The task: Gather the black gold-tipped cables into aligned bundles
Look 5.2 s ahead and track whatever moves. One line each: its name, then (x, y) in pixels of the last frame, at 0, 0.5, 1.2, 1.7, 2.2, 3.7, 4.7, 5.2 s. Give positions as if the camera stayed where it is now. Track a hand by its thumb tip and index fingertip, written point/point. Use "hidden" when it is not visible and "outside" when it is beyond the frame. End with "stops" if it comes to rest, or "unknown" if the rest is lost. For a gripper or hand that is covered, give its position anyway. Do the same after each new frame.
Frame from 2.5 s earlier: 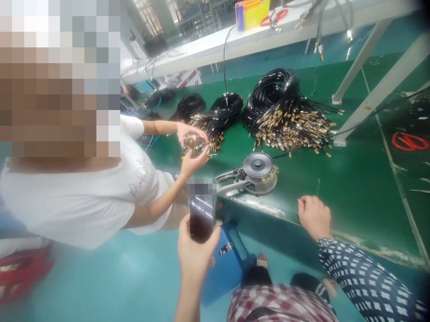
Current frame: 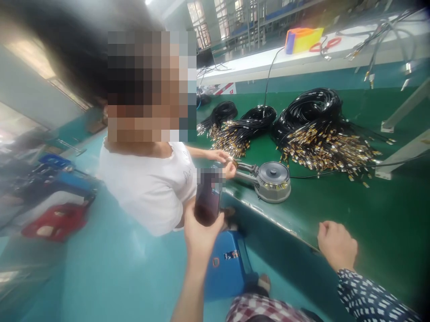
black smartphone: (208, 197) (209, 193) (224, 199) (229, 200) (233, 202) (231, 197) (240, 195) (243, 191)
left hand: (221, 212)/(201, 202) (220, 208)/(201, 199) (237, 214)/(211, 208) (247, 212)/(217, 213) (251, 212)/(225, 214) (249, 210)/(220, 208) (257, 208)/(233, 206) (261, 205)/(235, 202)

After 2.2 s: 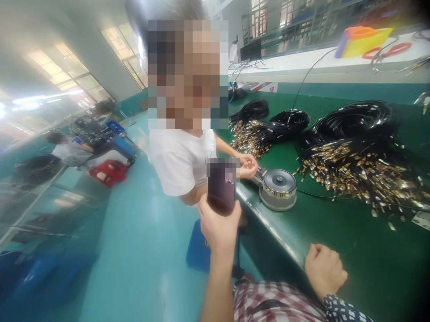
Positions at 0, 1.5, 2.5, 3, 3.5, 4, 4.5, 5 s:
black smartphone: (222, 189) (222, 185) (231, 186) (234, 184) stops
left hand: (234, 202)/(213, 196) (234, 199)/(211, 191) (241, 200)/(222, 193) (245, 199)/(225, 190) (246, 197)/(225, 188) stops

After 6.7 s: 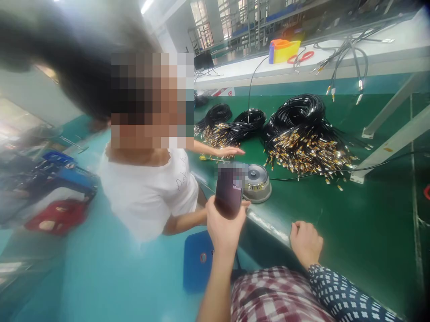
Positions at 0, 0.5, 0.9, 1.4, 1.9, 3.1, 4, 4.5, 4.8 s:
black smartphone: (228, 191) (222, 194) (218, 196) (214, 201) (210, 202) (202, 213) (208, 211) (208, 210) (204, 210)
left hand: (239, 207)/(220, 197) (233, 209)/(212, 200) (229, 212)/(208, 203) (226, 215)/(204, 206) (223, 217)/(200, 208) (215, 230)/(189, 218) (221, 228)/(197, 216) (221, 227)/(196, 215) (218, 226)/(193, 215)

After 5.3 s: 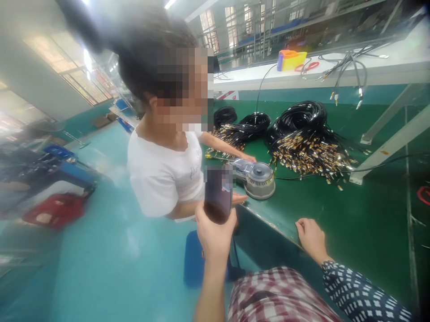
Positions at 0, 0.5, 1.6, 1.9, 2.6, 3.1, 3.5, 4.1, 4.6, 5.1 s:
black smartphone: (218, 194) (217, 196) (222, 189) (220, 188) (225, 189) (223, 184) (222, 182) (223, 183) (222, 186) (229, 189)
left hand: (231, 209)/(208, 200) (230, 209)/(206, 201) (234, 201)/(212, 193) (232, 200)/(211, 193) (238, 200)/(216, 195) (233, 194)/(217, 188) (232, 193)/(216, 187) (232, 194)/(216, 188) (232, 196)/(215, 191) (239, 202)/(222, 194)

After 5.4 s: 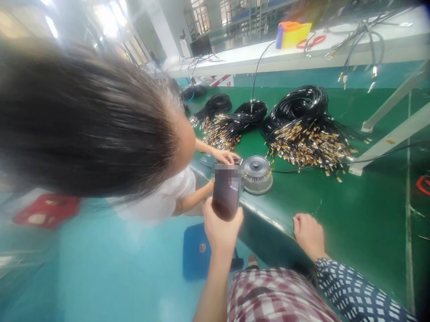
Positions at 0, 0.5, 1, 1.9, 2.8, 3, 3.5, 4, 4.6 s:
black smartphone: (226, 192) (233, 198) (239, 199) (237, 200) (232, 205) (234, 206) (244, 217) (250, 219) (256, 222)
left hand: (237, 208)/(218, 200) (243, 215)/(222, 203) (251, 216)/(228, 203) (250, 216)/(227, 203) (246, 222)/(222, 209) (247, 223)/(224, 212) (262, 233)/(234, 224) (271, 236)/(238, 226) (277, 238)/(246, 228)
right hand: (295, 218)/(295, 221) (296, 218)/(296, 221) (304, 228)/(301, 229) (314, 233)/(314, 235) (315, 233)/(315, 236) (315, 234)/(315, 237) (317, 235)/(317, 237) stops

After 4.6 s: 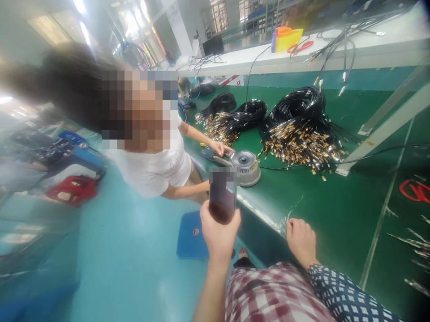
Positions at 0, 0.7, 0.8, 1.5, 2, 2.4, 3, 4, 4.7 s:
black smartphone: (222, 197) (213, 196) (213, 196) (212, 195) (206, 197) stops
left hand: (235, 209)/(214, 201) (227, 209)/(203, 203) (226, 209)/(203, 202) (225, 208)/(202, 201) (219, 209)/(196, 202) (218, 209)/(195, 203) (217, 208)/(193, 202) stops

